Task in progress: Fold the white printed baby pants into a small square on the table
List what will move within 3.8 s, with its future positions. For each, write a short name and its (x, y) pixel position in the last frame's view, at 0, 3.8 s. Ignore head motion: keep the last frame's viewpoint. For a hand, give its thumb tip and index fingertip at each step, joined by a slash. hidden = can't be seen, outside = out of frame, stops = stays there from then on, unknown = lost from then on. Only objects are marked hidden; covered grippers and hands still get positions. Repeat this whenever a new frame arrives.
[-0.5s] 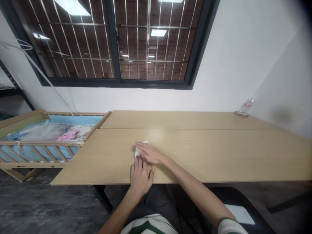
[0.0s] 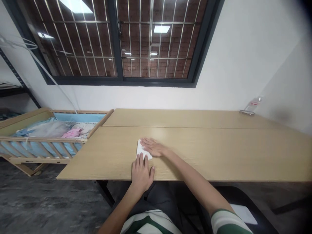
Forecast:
white printed baby pants: (144, 150) (122, 165)
right hand: (143, 149)/(139, 143) (150, 146)/(150, 138)

